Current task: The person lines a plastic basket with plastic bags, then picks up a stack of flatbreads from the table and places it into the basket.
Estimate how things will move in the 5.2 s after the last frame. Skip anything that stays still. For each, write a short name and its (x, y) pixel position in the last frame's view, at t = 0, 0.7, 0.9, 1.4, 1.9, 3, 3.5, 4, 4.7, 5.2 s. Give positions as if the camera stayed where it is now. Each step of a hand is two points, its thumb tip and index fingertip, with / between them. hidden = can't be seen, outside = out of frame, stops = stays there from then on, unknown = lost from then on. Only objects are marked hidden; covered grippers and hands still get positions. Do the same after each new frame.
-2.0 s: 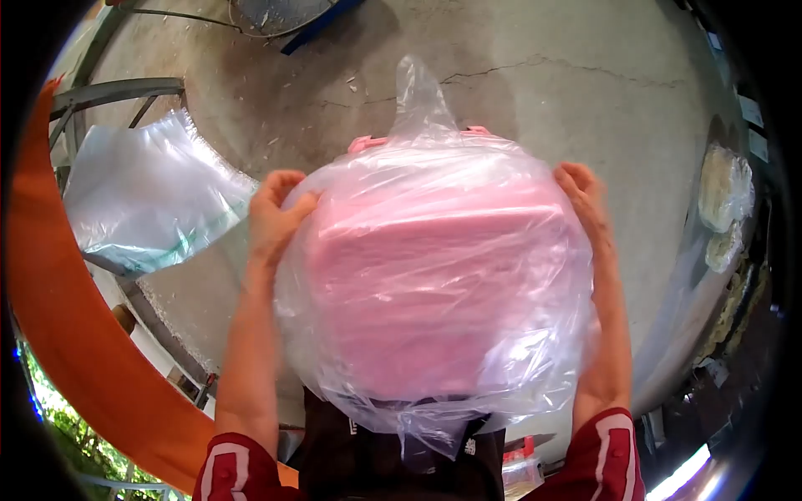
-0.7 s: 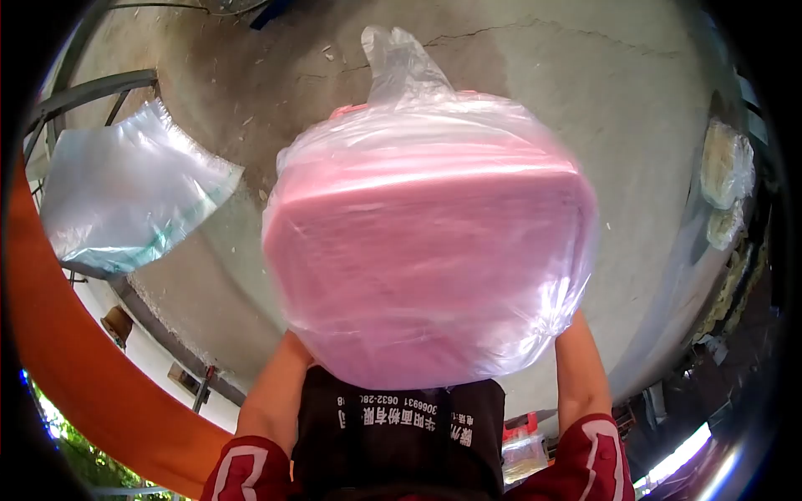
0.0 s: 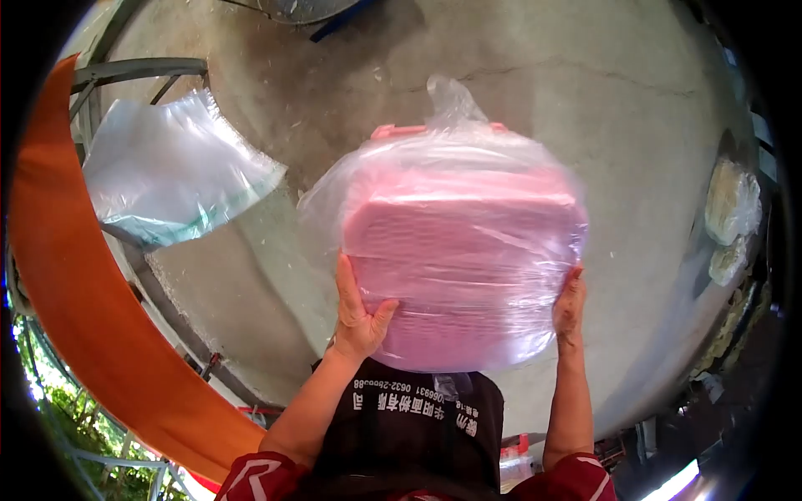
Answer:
clear plastic bag: (451, 244) (478, 233) stops
clear plastic bag: hidden (153, 185) (156, 184) (101, 308) (152, 496) outside hidden hidden hidden hidden
left hand: (397, 304)/(342, 257) (143, 218)/(126, 234) (141, 221)/(142, 229) (119, 356)/(125, 360) outside unknown
right hand: (581, 270)/(563, 246) (542, 337)/(549, 318) (438, 336)/(439, 315) (158, 379)/(125, 335) outside/(177, 496) outside unknown

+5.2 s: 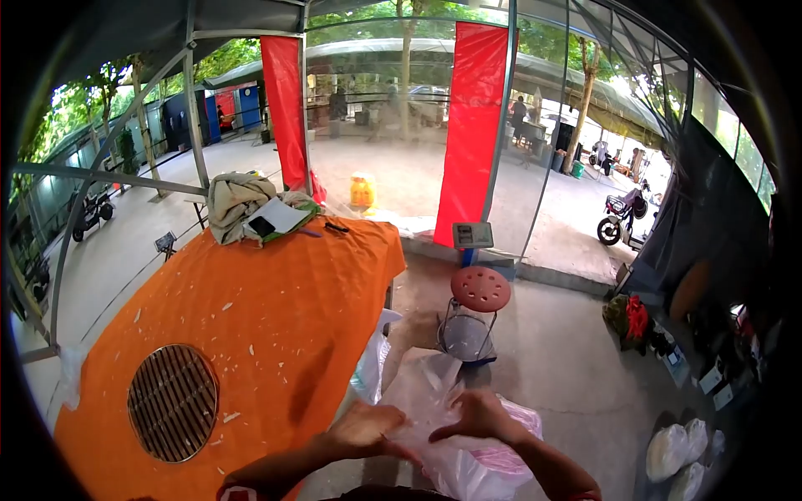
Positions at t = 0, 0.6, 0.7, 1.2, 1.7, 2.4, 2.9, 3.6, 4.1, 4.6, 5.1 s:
clear plastic bag: (429, 420) (463, 396) (463, 396) (447, 357) (435, 397) (445, 405) (467, 405) (465, 377) (455, 436) (479, 406) (494, 431)
left hand: (409, 431)/(403, 424) (348, 454)/(373, 444) (350, 465)/(363, 433) (359, 425)/(350, 374) (338, 441)/(338, 391) (340, 464)/(342, 411) (454, 412)/(453, 378) (379, 391)/(386, 370) (366, 387)/(359, 387) (383, 386)/(377, 383) (409, 405)/(405, 403)
right hand: (436, 429)/(451, 410) (586, 314)/(584, 311) (571, 324)/(577, 323) (578, 326)/(579, 317) (588, 332)/(588, 336) (588, 328)/(582, 332) (528, 324)/(526, 316) (536, 433)/(538, 427) (505, 463)/(509, 462) (528, 475)/(532, 472) (562, 457)/(566, 456)

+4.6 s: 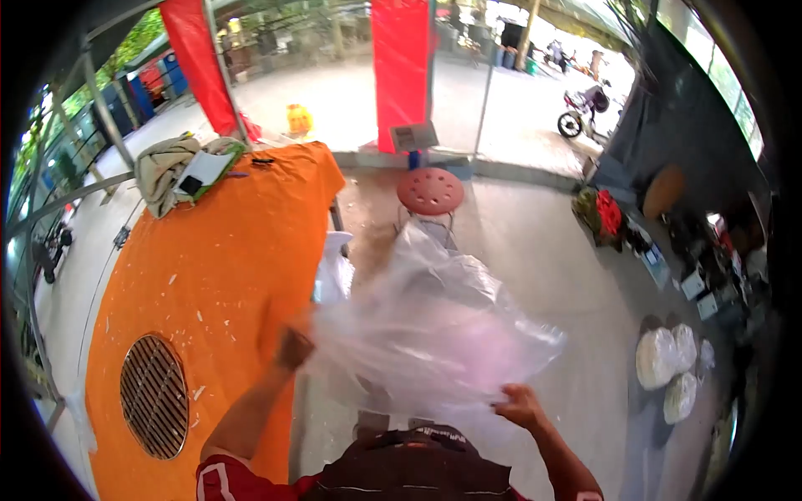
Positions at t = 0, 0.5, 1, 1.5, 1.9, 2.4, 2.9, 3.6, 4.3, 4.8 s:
clear plastic bag: (429, 332) (453, 358) (483, 355) (470, 353) (476, 347) (470, 348) (479, 323) (468, 341) (468, 352) (467, 351)
left hand: (314, 326)/(309, 324) (351, 341)/(346, 340) (404, 346)/(404, 319) (407, 345)/(413, 342) (425, 327)/(421, 322) (442, 315)/(427, 323) (460, 305)/(456, 298) (441, 351)/(435, 328) (414, 356)/(415, 344) (446, 325)/(445, 317)
right hand: (499, 409)/(503, 405) (537, 385)/(540, 384) (568, 343)/(566, 324) (535, 382)/(537, 376) (520, 353)/(527, 342) (505, 323)/(513, 329) (523, 319)/(523, 316) (508, 388)/(511, 380) (532, 364)/(536, 363) (502, 341)/(514, 339)

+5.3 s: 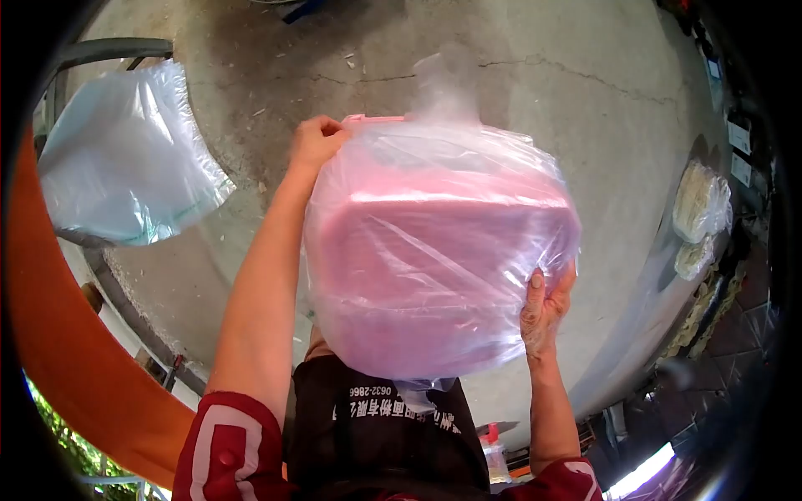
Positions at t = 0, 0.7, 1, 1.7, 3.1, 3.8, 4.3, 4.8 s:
clear plastic bag: (441, 248) (438, 240) (442, 227) stops
clear plastic bag: hidden hidden hidden (97, 184) (58, 330) (52, 369) (68, 370) outside
left hand: (343, 129)/(335, 129) (361, 278)/(309, 228) (192, 288)/(177, 279) (89, 225)/(93, 232) (62, 341)/(69, 324) (56, 377)/(67, 389) (92, 412)/(123, 431) outside

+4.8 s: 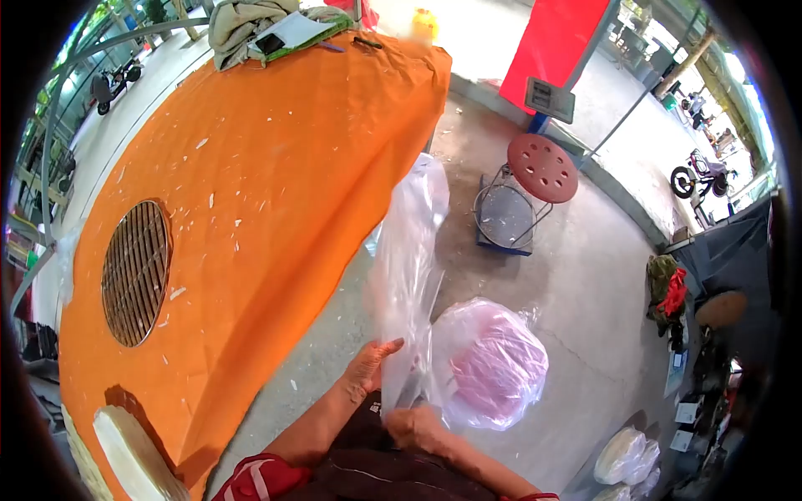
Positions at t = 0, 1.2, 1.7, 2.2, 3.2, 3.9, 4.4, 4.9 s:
clear plastic bag: (406, 282) (212, 481) outside (328, 435) (286, 458) outside (379, 408) (431, 487)
left hand: (405, 346)/(410, 340) (190, 491)/(171, 479) outside (288, 469)/(286, 440) (256, 465)/(254, 433) (174, 410)/(172, 401) (252, 448)/(261, 436) (300, 452)/(277, 439)
right hand: (393, 433)/(396, 430) (282, 491)/(294, 482) outside (525, 414)/(513, 425) outside outside (495, 482)/(501, 472) (488, 489)/(490, 487)

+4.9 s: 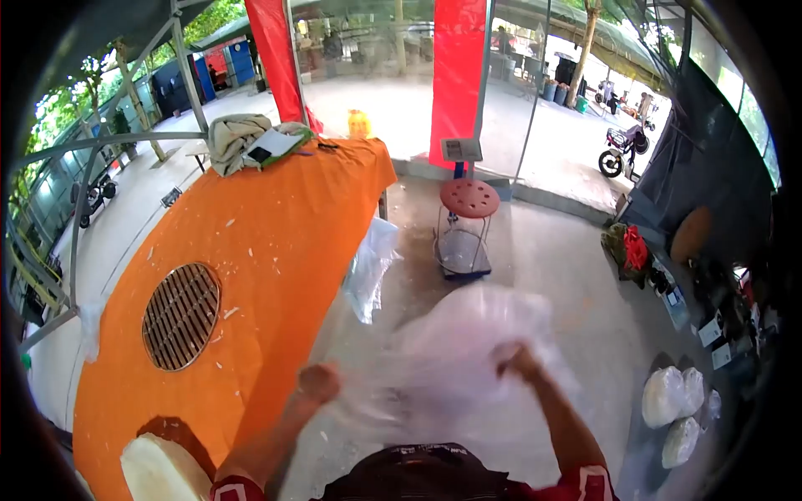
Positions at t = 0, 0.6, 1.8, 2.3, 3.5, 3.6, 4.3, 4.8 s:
clear plastic bag: (451, 369) (416, 363) (458, 295) (498, 259) (494, 323) (494, 322) (500, 311) (480, 356)
left hand: (347, 380)/(327, 374) (332, 391)/(320, 389) (386, 274)/(384, 266) (431, 246)/(445, 231) (462, 295)/(449, 299) (467, 294)/(455, 300) (469, 295)/(470, 289) (458, 306)/(459, 304)
right hand: (496, 359)/(498, 363) (535, 348)/(534, 347) (545, 310)/(545, 308) (563, 290)/(562, 272) (527, 326)/(529, 322) (526, 316)/(528, 320) (525, 335)/(534, 315) (499, 422)/(508, 420)

